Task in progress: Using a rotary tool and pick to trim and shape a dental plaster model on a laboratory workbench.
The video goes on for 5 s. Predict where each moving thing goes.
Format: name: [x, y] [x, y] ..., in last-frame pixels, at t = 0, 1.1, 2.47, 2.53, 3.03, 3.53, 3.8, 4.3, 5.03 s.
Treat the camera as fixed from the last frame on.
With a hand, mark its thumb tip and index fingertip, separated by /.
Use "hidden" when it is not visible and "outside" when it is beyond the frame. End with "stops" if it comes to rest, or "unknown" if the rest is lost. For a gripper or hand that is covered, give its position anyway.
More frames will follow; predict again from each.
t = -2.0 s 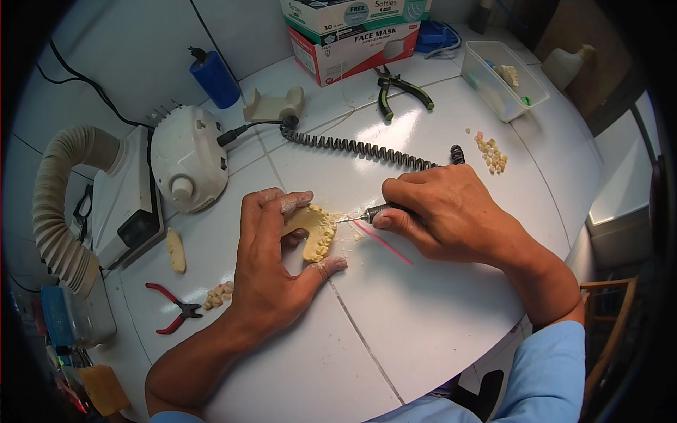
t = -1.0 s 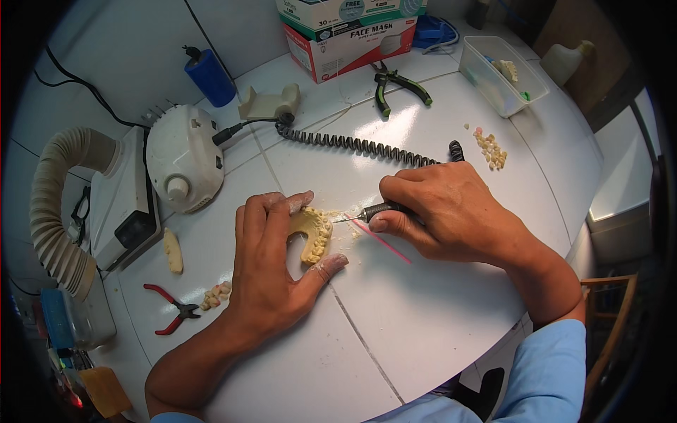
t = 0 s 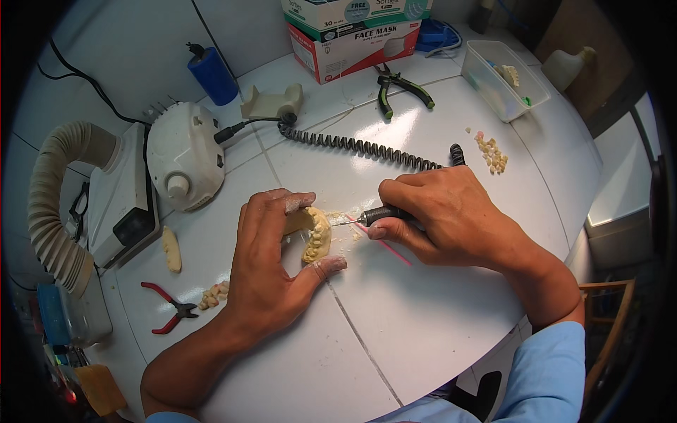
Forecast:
yellow dental plaster model: [315, 228] [333, 276] [341, 288] stops
black rotary handpiece with coiled cord: [390, 216] [393, 235] [394, 246] stops
left hand: [333, 262]/[309, 199] [345, 301]/[360, 234] [351, 314]/[365, 259] [351, 314]/[365, 259] [349, 317]/[366, 258] [349, 314]/[365, 257] stops
right hand: [369, 232]/[405, 213] [371, 270]/[393, 230] [363, 296]/[393, 235] [363, 296]/[393, 235] [363, 296]/[392, 235] [363, 295]/[388, 233] [363, 295]/[388, 233] [363, 293]/[389, 233] [364, 287]/[390, 229]

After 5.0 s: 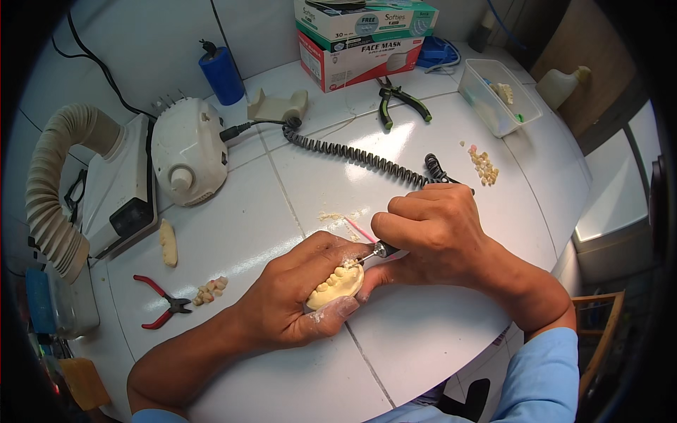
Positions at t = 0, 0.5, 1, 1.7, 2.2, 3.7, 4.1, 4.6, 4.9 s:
yellow dental plaster model: [336, 287] [337, 286] [337, 286] [337, 286] [335, 273] stops
black rotary handpiece with coiled cord: [390, 246] [391, 247] [389, 247] [389, 248] [393, 229] [379, 246] stops
left hand: [347, 311]/[362, 253] [349, 310]/[362, 253] [352, 310]/[362, 253] [350, 309]/[362, 254] [353, 297]/[356, 232] [363, 315]/[343, 244] stops
right hand: [360, 287]/[387, 232] [360, 285]/[392, 236] [359, 283]/[393, 236] [360, 286]/[390, 237] [359, 276]/[395, 226] [347, 275]/[383, 240] stops

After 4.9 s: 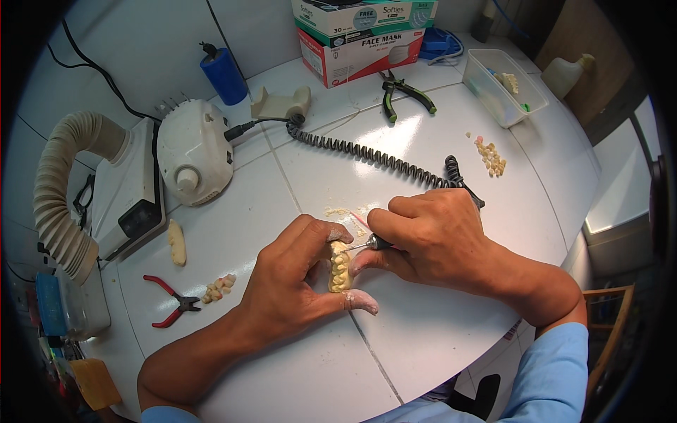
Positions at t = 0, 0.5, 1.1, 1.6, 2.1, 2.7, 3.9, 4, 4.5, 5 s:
black rotary handpiece with coiled cord: [385, 241] [385, 241] [385, 240] [386, 237] [395, 221] [392, 230] stops
left hand: [373, 311]/[347, 238] [374, 311]/[346, 240] [373, 311]/[345, 239] [368, 299]/[345, 235] [351, 280]/[362, 224] [348, 278]/[362, 236] stops
right hand: [354, 266]/[390, 235] [354, 267]/[392, 236] [355, 264]/[392, 235] [357, 266]/[395, 233] [361, 262]/[402, 216] [360, 268]/[397, 223] unknown

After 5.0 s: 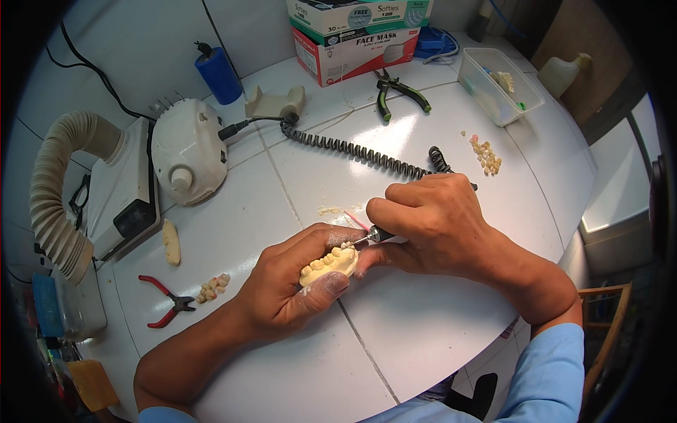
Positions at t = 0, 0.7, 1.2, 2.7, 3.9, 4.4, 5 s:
black rotary handpiece with coiled cord: [386, 232] [385, 232] [384, 227] [385, 232] [383, 229] [383, 230] [396, 192]
left hand: [345, 276]/[359, 237] [342, 276]/[357, 237] [342, 277]/[357, 236] [345, 275]/[357, 237] [346, 275]/[356, 237] [349, 279]/[357, 240] [345, 278]/[338, 217]
right hand: [354, 264]/[388, 224] [355, 264]/[393, 225] [355, 263]/[388, 221] [354, 263]/[390, 222] [356, 263]/[397, 225] [356, 263]/[398, 227] [366, 202]/[401, 197]

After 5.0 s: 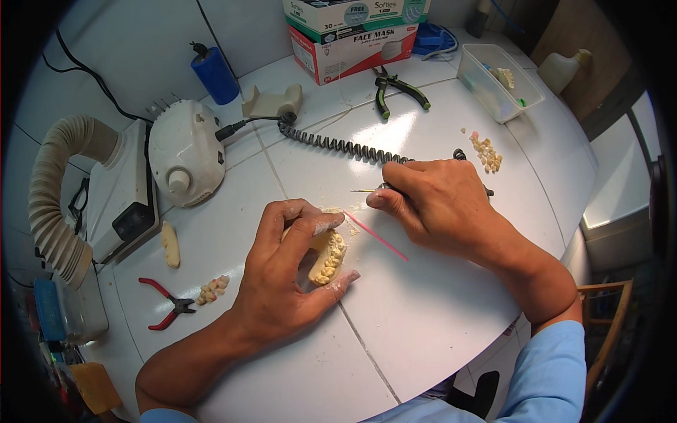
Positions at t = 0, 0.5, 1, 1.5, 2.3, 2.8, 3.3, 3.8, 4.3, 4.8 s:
yellow dental plaster model: [327, 256] [325, 248] [325, 250] [313, 246] [310, 238] [316, 227] [310, 220] [312, 237] [315, 239] [323, 248]
black rotary handpiece with coiled cord: [396, 190] [397, 193] [404, 197] [390, 201] [387, 188] [387, 191] [391, 190] [388, 217] [386, 217] [392, 228]
left hand: [345, 278]/[337, 217] [357, 289]/[324, 207] [353, 294]/[324, 214] [322, 278]/[310, 208] [316, 264]/[303, 195] [322, 265]/[301, 202] [324, 263]/[298, 185] [334, 273]/[302, 215] [335, 270]/[311, 207] [341, 283]/[324, 224]
right hand: [366, 201]/[401, 196] [369, 202]/[403, 201] [377, 198]/[403, 203] [373, 205]/[401, 206] [367, 189]/[394, 194] [369, 193]/[394, 195] [372, 194]/[398, 197] [367, 228]/[400, 220] [366, 226]/[403, 225] [373, 228]/[407, 232]

